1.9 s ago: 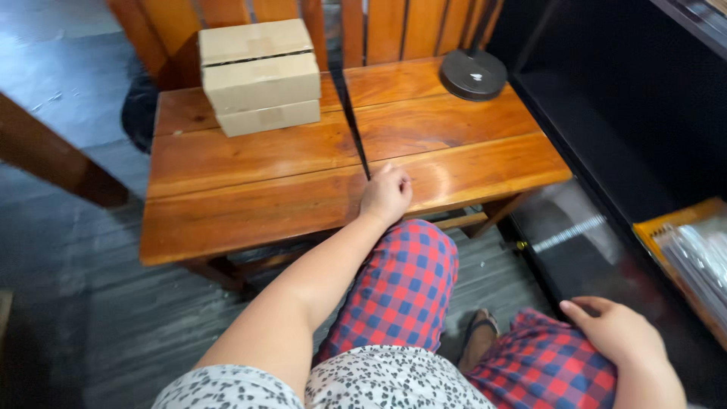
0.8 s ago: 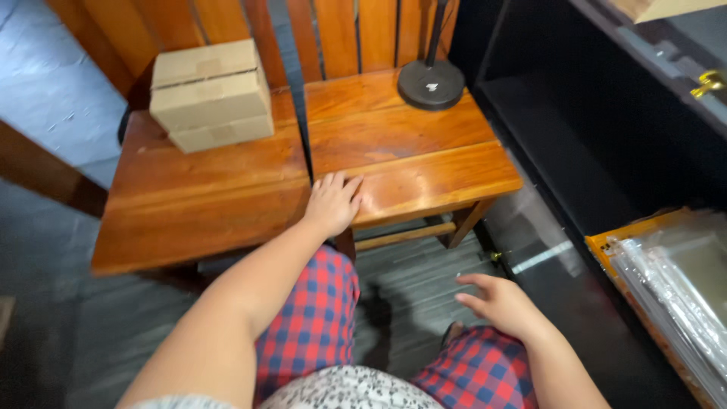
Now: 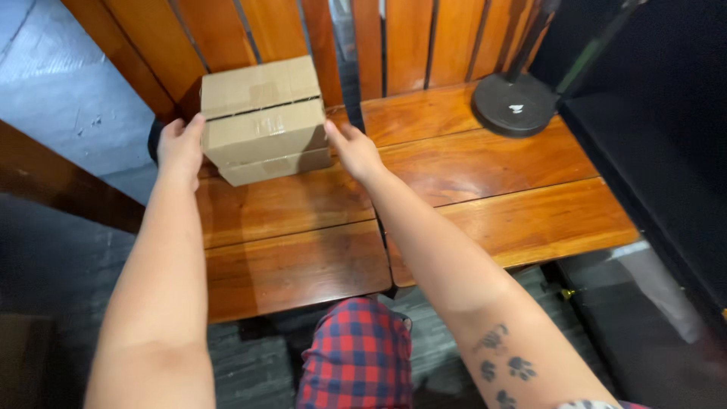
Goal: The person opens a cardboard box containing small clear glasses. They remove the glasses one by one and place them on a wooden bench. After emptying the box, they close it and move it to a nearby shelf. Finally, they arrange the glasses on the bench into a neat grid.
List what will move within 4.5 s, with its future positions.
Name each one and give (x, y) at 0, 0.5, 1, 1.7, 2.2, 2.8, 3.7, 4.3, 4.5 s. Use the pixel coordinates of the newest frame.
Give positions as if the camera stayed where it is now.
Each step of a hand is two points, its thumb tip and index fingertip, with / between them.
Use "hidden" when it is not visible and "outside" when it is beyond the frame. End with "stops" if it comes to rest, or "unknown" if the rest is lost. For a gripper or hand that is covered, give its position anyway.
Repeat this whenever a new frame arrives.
cardboard box with dividers: (264, 111) (279, 125) (343, 205) (383, 245) (378, 242) stops
left hand: (200, 113)/(179, 123) (254, 133)/(229, 125) (319, 239)/(275, 210) (365, 283)/(321, 250) (332, 205)/(309, 214) (346, 175)/(331, 175) (336, 297)/(316, 276) (319, 284)/(322, 275) (317, 283)/(321, 271)
right hand: (325, 125)/(341, 126) (324, 129)/(335, 131) (399, 220)/(404, 214) (434, 265)/(441, 252) (431, 269)/(441, 250) (431, 267)/(441, 248) (435, 274)/(451, 252) (447, 254)/(446, 251) (451, 250)/(449, 252)

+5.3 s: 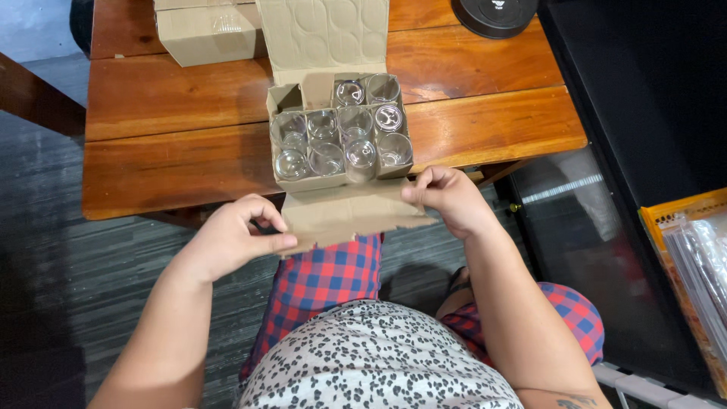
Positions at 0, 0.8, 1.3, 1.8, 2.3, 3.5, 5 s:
small clear glass: (394, 151) (394, 151) (394, 151) (394, 151) (394, 151) (396, 150) (519, 76)
left hand: (295, 246)/(285, 232) (303, 244)/(286, 210) (326, 229)/(323, 204) (344, 188)/(338, 173) (378, 161)/(376, 141) (385, 161)/(380, 140) (506, 84)/(515, 57)
right hand: (400, 194)/(416, 194) (400, 214)/(412, 204) (436, 182)/(436, 189) (450, 182)/(453, 184) (408, 158)/(416, 135) (404, 166)/(407, 133) (520, 88)/(546, 59)

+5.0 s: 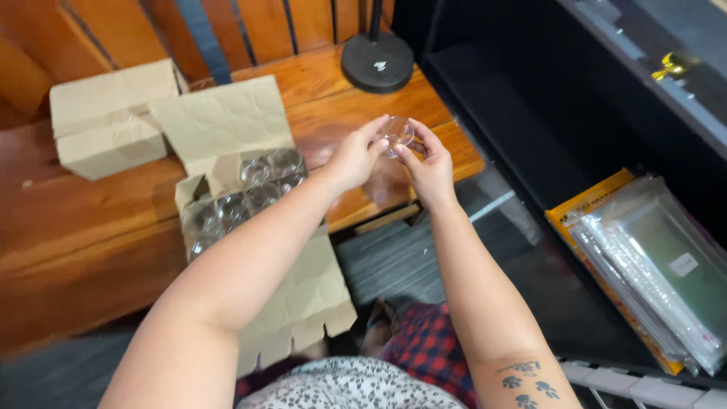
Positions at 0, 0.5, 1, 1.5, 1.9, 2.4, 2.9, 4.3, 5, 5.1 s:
small clear glass: (395, 134) (419, 96) (420, 83) stops
small clear glass: (292, 184) (292, 184) (292, 184) (292, 184) (292, 184) (292, 184) (292, 190) (299, 179) (332, 155) (342, 152)
left hand: (388, 142)/(390, 118) (412, 105)/(406, 93) (417, 100)/(413, 78) (409, 102)/(398, 84) (377, 145)/(375, 128) (269, 217)/(262, 204) (283, 205)/(279, 188) (285, 182)/(288, 166) (329, 161)/(333, 164) (342, 160)/(337, 159)
right hand: (395, 146)/(410, 118) (417, 97)/(434, 81) (420, 83)/(435, 70) (431, 83)/(446, 75) (404, 130)/(409, 122) (326, 197)/(330, 184) (291, 208)/(300, 180) (287, 193)/(305, 162) (326, 179)/(355, 145) (335, 175)/(363, 144)

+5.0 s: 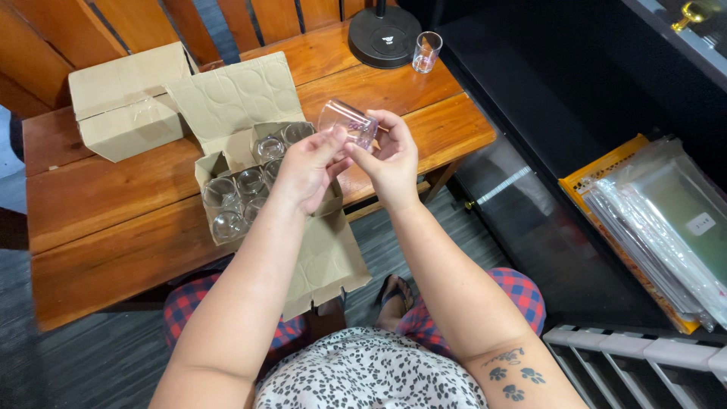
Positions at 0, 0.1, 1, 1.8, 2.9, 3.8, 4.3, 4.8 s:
small clear glass: (348, 123) (357, 119) (439, 101) (441, 77) (442, 75) (432, 72) stops
small clear glass: hidden hidden (291, 206) (291, 206) (291, 206) (291, 206) (276, 199) (276, 199)
left hand: (345, 128)/(347, 134) (357, 127)/(351, 128) (444, 118)/(432, 87) (446, 92)/(431, 79) (442, 96)/(432, 85) (338, 141)/(338, 123) (270, 214)/(260, 191) (272, 220)/(263, 196)
right hand: (342, 146)/(370, 111) (351, 143)/(378, 110) (433, 118)/(447, 104) (439, 91)/(449, 80) (435, 92)/(453, 80) (355, 143)/(356, 128) (287, 216)/(281, 185) (280, 223)/(282, 189)

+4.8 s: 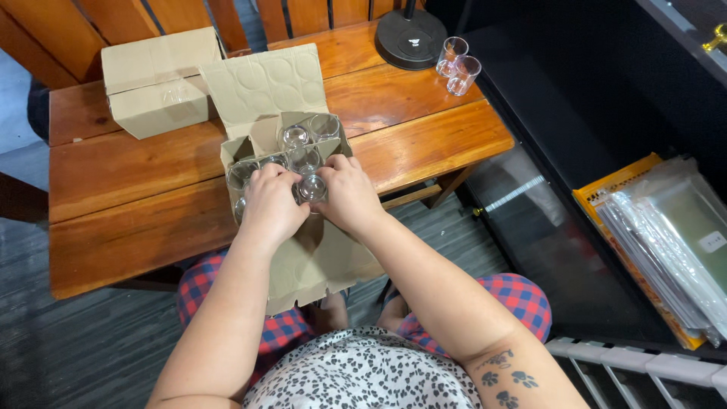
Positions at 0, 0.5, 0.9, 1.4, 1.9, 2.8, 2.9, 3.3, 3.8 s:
small clear glass: (310, 187) (312, 187) (313, 179) (360, 139) (414, 122) (440, 86) (438, 83) (444, 72) (444, 63)
left hand: (306, 207)/(298, 183) (306, 205)/(299, 182) (296, 182)/(300, 168) (356, 137)/(354, 144) (421, 134)/(405, 124) (442, 107)/(432, 87) (444, 103)/(431, 83) (443, 94)/(420, 76) (440, 81)/(426, 80)
right hand: (316, 210)/(320, 177) (315, 209)/(321, 176) (307, 195)/(322, 167) (351, 150)/(373, 125) (407, 144)/(434, 125) (440, 104)/(451, 91) (439, 102)/(451, 88) (438, 99)/(451, 83) (431, 98)/(448, 73)

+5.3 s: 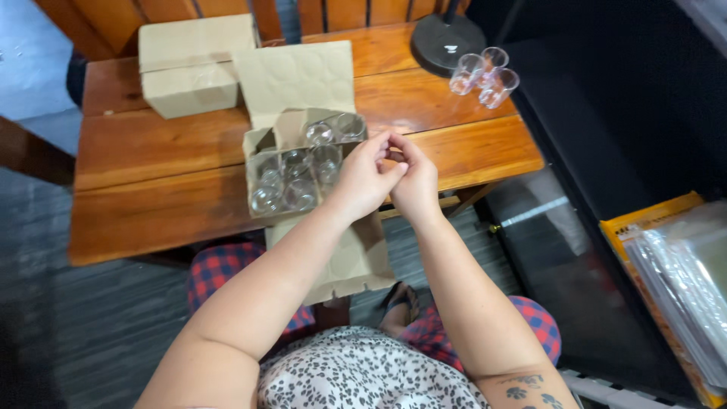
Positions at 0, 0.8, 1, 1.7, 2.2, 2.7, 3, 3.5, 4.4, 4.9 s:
small clear glass: (300, 195) (294, 197) (294, 195) (293, 191) (293, 177) (383, 138) (445, 123) (472, 106) (481, 94) (478, 95)
left hand: (408, 166)/(390, 133) (276, 212)/(283, 190) (278, 211)/(279, 185) (286, 211)/(280, 183) (279, 196)/(280, 161) (370, 153)/(374, 119) (433, 134)/(442, 109) (467, 123)/(466, 98) (476, 107)/(465, 101) (479, 106)/(470, 101)
right hand: (379, 165)/(390, 134) (307, 206)/(305, 183) (306, 205)/(306, 182) (289, 212)/(307, 185) (290, 201)/(309, 166) (374, 155)/(399, 126) (435, 133)/(463, 112) (468, 116)/(494, 100) (480, 113)/(497, 105) (478, 111)/(493, 100)

